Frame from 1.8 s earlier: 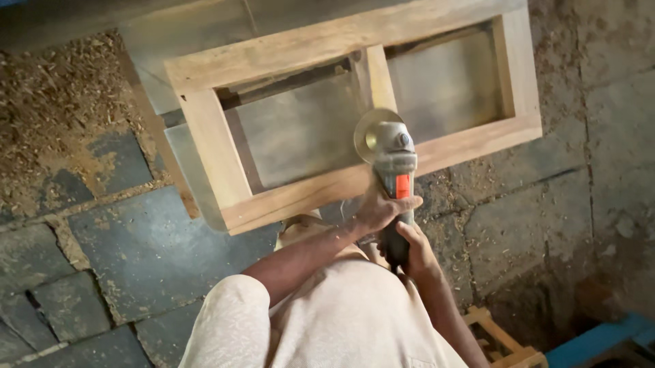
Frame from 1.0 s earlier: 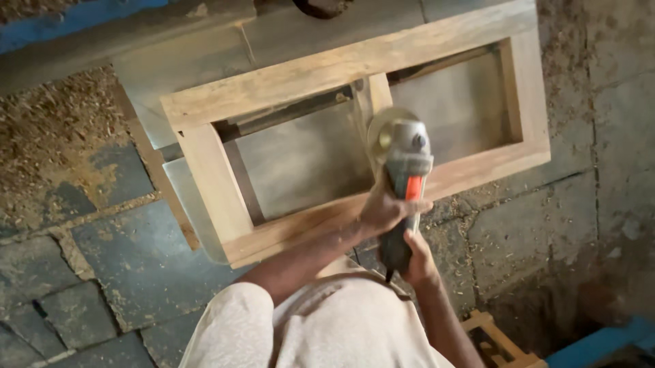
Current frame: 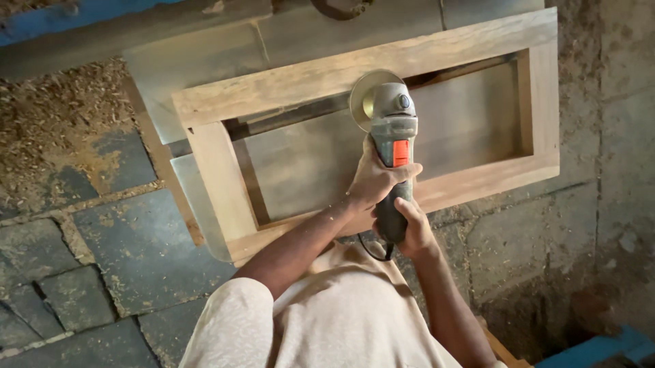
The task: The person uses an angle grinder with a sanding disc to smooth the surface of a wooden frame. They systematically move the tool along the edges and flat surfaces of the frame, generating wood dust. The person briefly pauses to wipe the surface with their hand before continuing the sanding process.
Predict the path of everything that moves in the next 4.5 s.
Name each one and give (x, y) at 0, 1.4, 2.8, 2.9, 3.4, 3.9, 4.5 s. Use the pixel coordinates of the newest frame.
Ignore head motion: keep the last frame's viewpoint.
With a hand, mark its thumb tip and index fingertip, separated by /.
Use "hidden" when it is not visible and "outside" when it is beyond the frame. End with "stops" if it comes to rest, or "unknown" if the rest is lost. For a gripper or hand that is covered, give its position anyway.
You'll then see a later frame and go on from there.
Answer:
angle grinder with sanding disc: (393, 153) (402, 229) (407, 159) (406, 167) (404, 201) (404, 240) (421, 254)
left hand: (417, 165)/(391, 133) (424, 249)/(401, 209) (431, 173)/(410, 140) (433, 180)/(409, 145) (429, 216)/(402, 177) (427, 262)/(404, 220) (441, 281)/(417, 232)
right hand: (401, 200)/(385, 195) (409, 270)/(394, 261) (420, 207)/(398, 201) (420, 214)/(399, 211) (417, 245)/(399, 236) (415, 283)/(398, 271) (421, 298)/(402, 283)

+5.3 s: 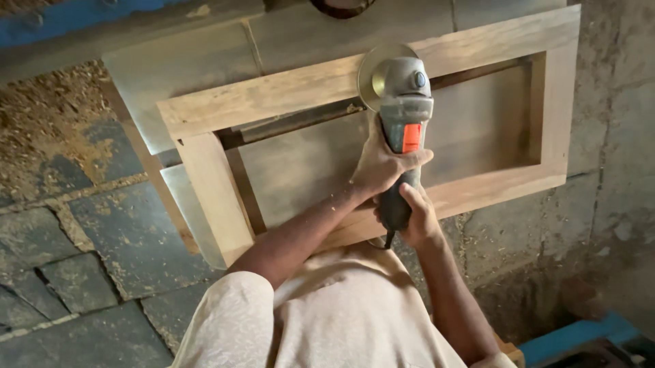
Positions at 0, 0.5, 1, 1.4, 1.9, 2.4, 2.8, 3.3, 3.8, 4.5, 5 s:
angle grinder with sanding disc: (402, 138) (390, 154) (389, 173) (395, 191) (421, 223) (408, 134) (403, 160) (404, 184) (430, 164) (397, 157) (395, 175)
left hand: (426, 153)/(401, 114) (414, 167)/(386, 128) (414, 187)/(387, 149) (419, 209)/(391, 169) (445, 250)/(421, 200) (433, 152)/(410, 119) (429, 176)/(402, 140) (428, 203)/(401, 161) (454, 187)/(439, 144) (422, 173)/(394, 135) (420, 192)/(393, 153)
right hand: (406, 185)/(389, 175) (400, 201)/(385, 190) (399, 217)/(386, 203) (403, 233)/(391, 220) (424, 265)/(408, 253) (415, 183)/(396, 181) (411, 206)/(395, 200) (411, 228)/(397, 218) (429, 208)/(406, 204) (405, 203)/(390, 196) (402, 218)/(389, 212)

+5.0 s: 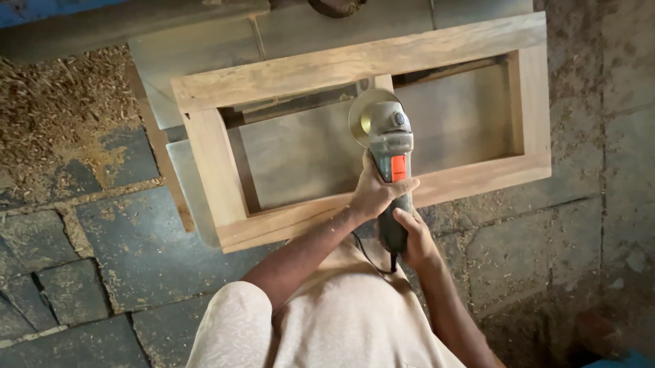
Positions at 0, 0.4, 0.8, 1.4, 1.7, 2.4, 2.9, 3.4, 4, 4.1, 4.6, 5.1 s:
angle grinder with sanding disc: (391, 168) (413, 204) (410, 151) (391, 192) (394, 226) (505, 312) (523, 316) (526, 290) (475, 240) (465, 238) (459, 244) (619, 280)
wooden frame with centre crossbar: (375, 133) (375, 133) (375, 133) (375, 133) (375, 133) (375, 133) (375, 133) (375, 133) (375, 133) (375, 133) (375, 133) (338, 128)
left hand: (414, 179)/(390, 146) (436, 221)/(416, 179) (433, 169)/(421, 143) (414, 205)/(387, 168) (417, 244)/(393, 204) (482, 346)/(484, 290) (404, 172)/(392, 136) (386, 115)/(364, 89) (346, 208)/(333, 177) (313, 211)/(300, 183) (307, 238)/(306, 244) (396, 142)/(399, 140)
right hand: (397, 210)/(386, 207) (416, 244)/(399, 238) (413, 196)/(398, 192) (398, 236)/(387, 226) (401, 270)/(391, 258) (465, 348)/(463, 318) (483, 346)/(483, 316) (488, 326)/(485, 297) (459, 283)/(453, 263) (457, 284)/(451, 260) (454, 290)/(442, 256) (590, 328)/(578, 292)

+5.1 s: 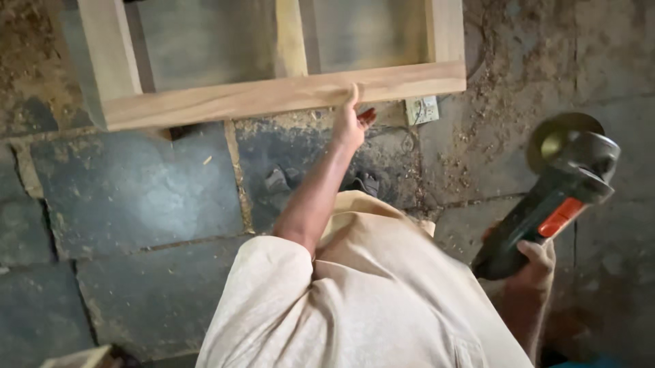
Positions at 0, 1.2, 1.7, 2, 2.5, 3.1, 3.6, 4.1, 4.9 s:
angle grinder with sanding disc: (552, 201) (464, 40) (483, 37) (475, 53) (427, 59) (377, 111) (449, 114) (477, 128) (333, 121)
wooden frame with centre crossbar: (289, 46) (59, 278) (98, 203) (91, 205) (129, 187) (122, 179) (162, 167) outside outside
left hand: (355, 84)/(360, 90) (191, 262)/(198, 230) (80, 211)/(78, 159) (59, 212)/(64, 156) (219, 272)/(219, 239) (151, 318)/(160, 307) outside/(1, 262) (199, 66)/(158, 26) (296, 151)/(285, 124)
right hand: (524, 249)/(517, 220) (481, 90)/(459, 70) (489, 95)/(489, 69) (474, 113)/(491, 83) (448, 104)/(427, 88) (393, 156)/(371, 141) (441, 163)/(436, 135) (449, 176)/(449, 154) (332, 159)/(321, 143)

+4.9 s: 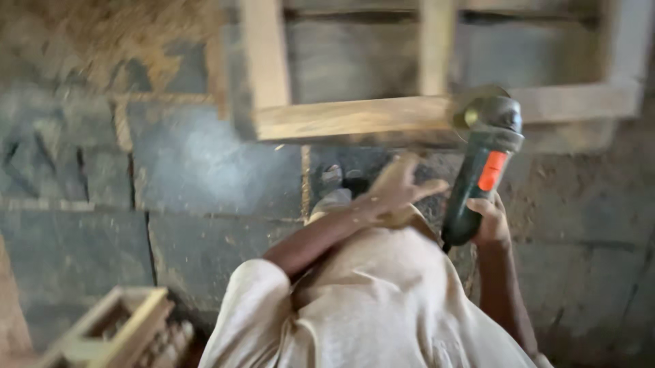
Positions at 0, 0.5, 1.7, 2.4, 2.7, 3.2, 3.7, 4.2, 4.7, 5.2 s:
angle grinder with sanding disc: (482, 167) (312, 175) (492, 144) (559, 138) (488, 146) (297, 177) (380, 180) (483, 154) (529, 136) (524, 149)
left hand: (443, 188)/(428, 156) (324, 186)/(308, 168) (522, 153)/(499, 133) (597, 148)/(568, 125) (520, 160)/(481, 129) (311, 180)/(290, 166) (402, 184)/(370, 161) (521, 164)/(484, 132) (570, 150)/(545, 126) (556, 166)/(511, 123)
right hand: (473, 202)/(460, 182) (334, 217)/(328, 187) (504, 187)/(491, 169) (565, 184)/(534, 177) (504, 190)/(475, 189) (336, 203)/(329, 192) (409, 212)/(394, 200) (501, 195)/(484, 179) (544, 183)/(519, 178) (526, 195)/(501, 190)

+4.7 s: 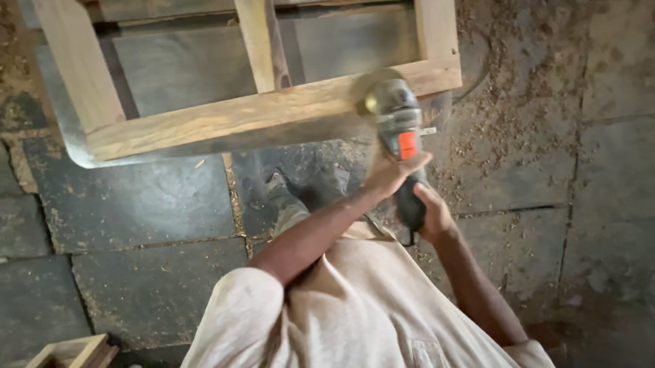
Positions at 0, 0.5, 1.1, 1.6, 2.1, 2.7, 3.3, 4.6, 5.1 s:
angle grinder with sanding disc: (401, 144) (398, 157) (187, 199) (270, 189) (304, 183) (333, 176) (359, 168) (477, 118) (440, 126)
left hand: (429, 156)/(411, 134) (419, 171)/(384, 133) (194, 200)/(175, 186) (280, 195)/(247, 176) (316, 189)/(285, 170) (351, 182)/(323, 160) (382, 173)/(360, 154) (504, 128)/(491, 111) (463, 136)/(447, 123)
right hand: (419, 186)/(403, 182) (407, 199)/(390, 195) (227, 216)/(230, 212) (306, 209)/(306, 201) (335, 206)/(332, 192) (364, 202)/(359, 194) (384, 199)/(376, 190) (473, 159)/(461, 149) (443, 169)/(435, 153)

